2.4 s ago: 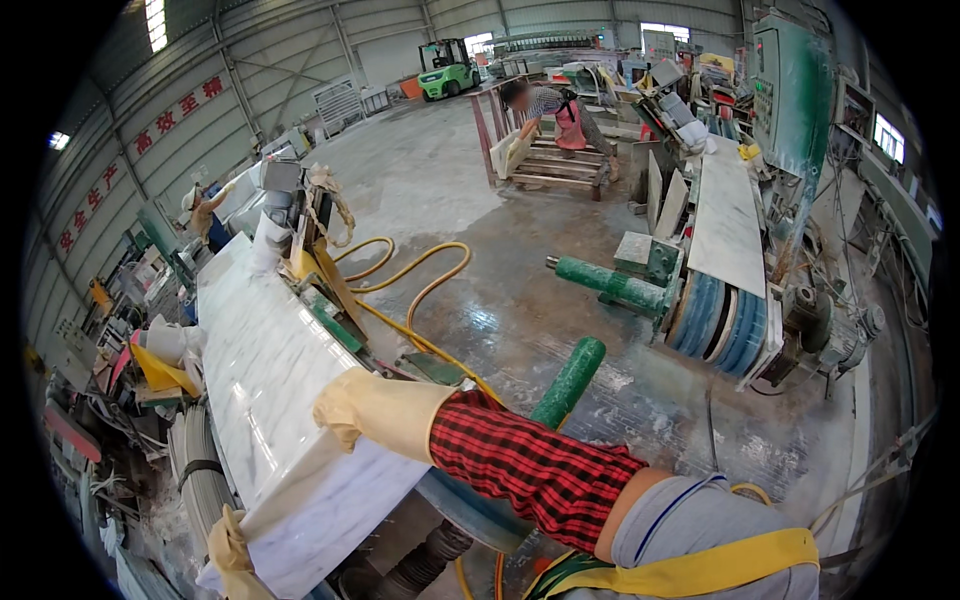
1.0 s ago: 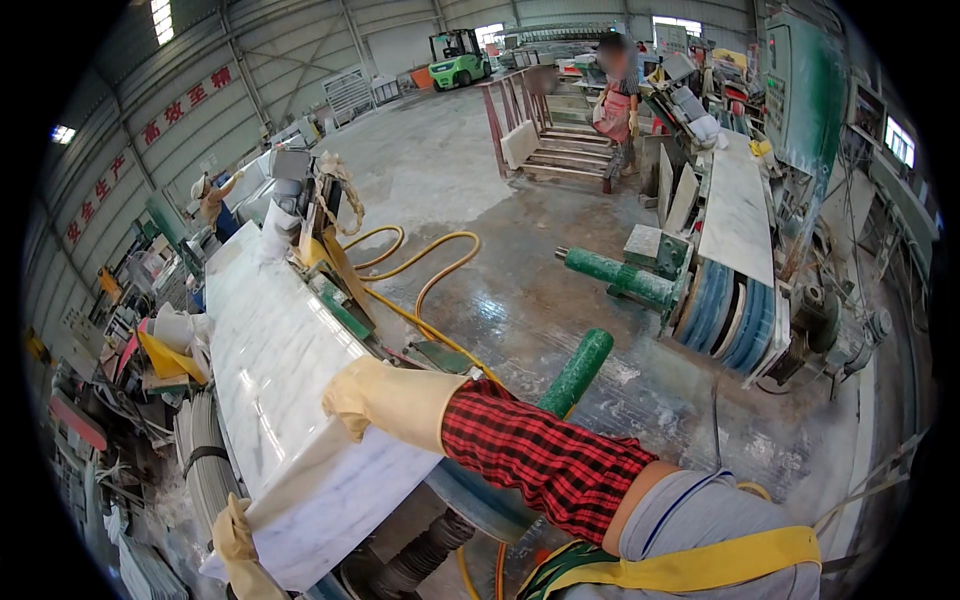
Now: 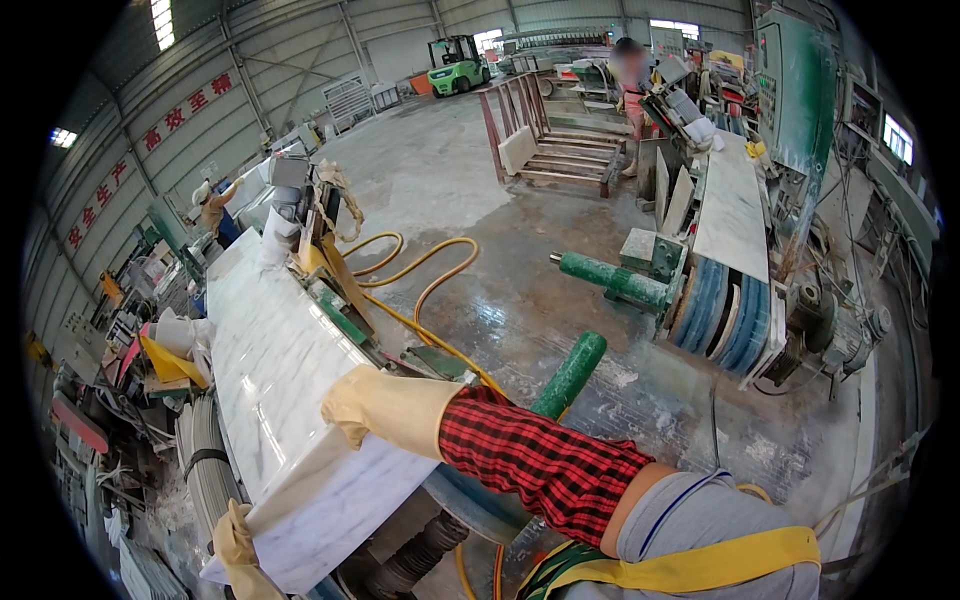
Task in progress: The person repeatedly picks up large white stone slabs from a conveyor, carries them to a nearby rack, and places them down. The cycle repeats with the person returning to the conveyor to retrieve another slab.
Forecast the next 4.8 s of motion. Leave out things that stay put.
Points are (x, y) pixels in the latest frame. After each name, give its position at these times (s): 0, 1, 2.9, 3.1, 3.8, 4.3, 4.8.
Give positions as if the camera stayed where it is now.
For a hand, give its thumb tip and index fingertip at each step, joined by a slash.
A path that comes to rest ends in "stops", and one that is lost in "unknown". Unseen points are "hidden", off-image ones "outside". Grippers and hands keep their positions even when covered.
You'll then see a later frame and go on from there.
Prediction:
white marble slab: (321, 501) (321, 502) (409, 592) (428, 580) (459, 561) (502, 533) (637, 339)
left hand: (233, 505)/(243, 513) (230, 507)/(242, 515) outside outside (391, 559)/(376, 556) (399, 541)/(389, 552) (570, 328)/(554, 351)
right hand: (365, 443)/(337, 418) (365, 446)/(342, 423) (487, 597)/outside (521, 589)/(514, 592) (521, 580)/(513, 580) (556, 551)/(543, 549) (691, 327)/(684, 327)

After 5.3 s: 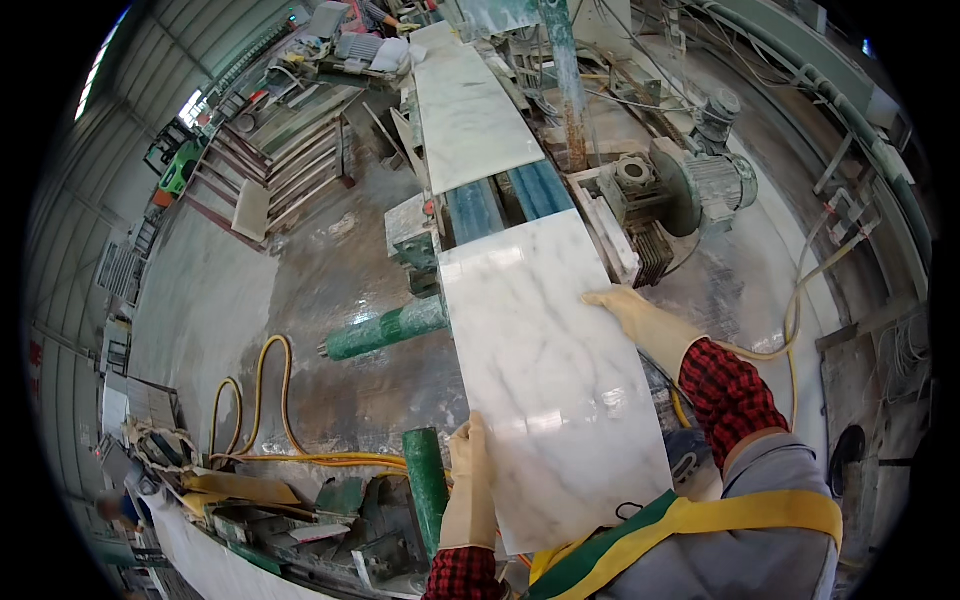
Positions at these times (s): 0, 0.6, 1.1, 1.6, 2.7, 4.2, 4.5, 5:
white marble slab: (552, 375) (544, 337) (533, 307) (527, 283) (526, 274) (519, 263) (507, 247) (506, 250)
left hand: (477, 413)/(490, 426) (477, 371)/(487, 375) (484, 409)/(498, 405) (483, 384)/(494, 382) (482, 369)/(491, 372) (497, 377)/(520, 369) (452, 418)/(455, 405) outside
right hand: (582, 299)/(581, 298) (641, 400)/(629, 405) (622, 390)/(623, 387) (616, 355)/(619, 358) (613, 339)/(616, 343) (554, 375)/(528, 332) (544, 347)/(511, 322) (540, 342)/(510, 315)

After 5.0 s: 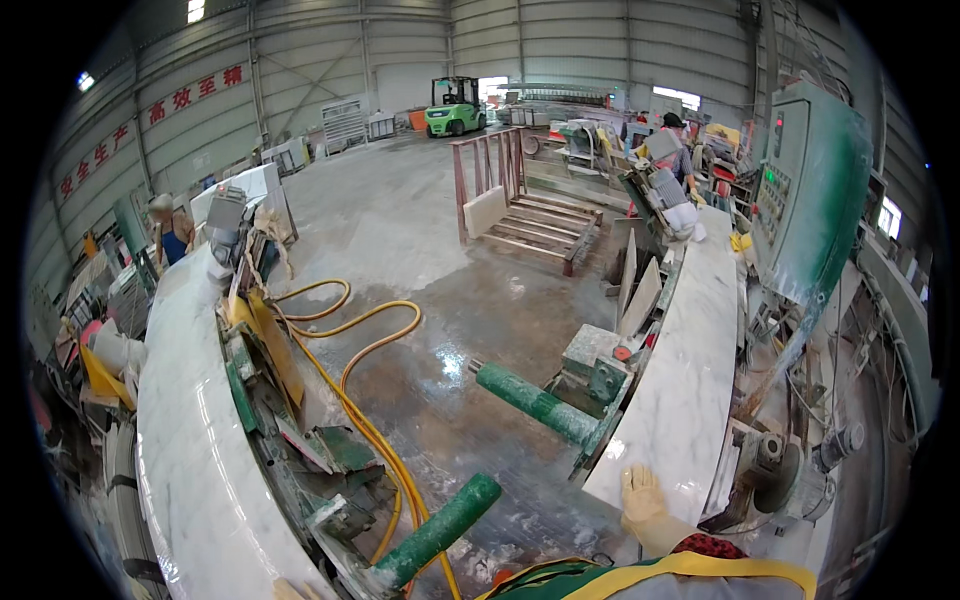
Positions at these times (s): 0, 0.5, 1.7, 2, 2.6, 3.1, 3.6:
white marble slab: (669, 430) (672, 439) (681, 410) (683, 409) stops
left hand: (302, 577)/(284, 574) (299, 582)/(284, 580) (313, 592)/(291, 586) (314, 593)/(291, 587) (314, 596)/(294, 591) (329, 584)/(307, 574) (300, 545)/(280, 536)
right hand: (628, 504)/(630, 471) (628, 497)/(630, 466) (625, 495)/(643, 450) (622, 484)/(636, 452) (634, 474)/(637, 449) (698, 495)/(699, 473) (705, 510)/(712, 489)

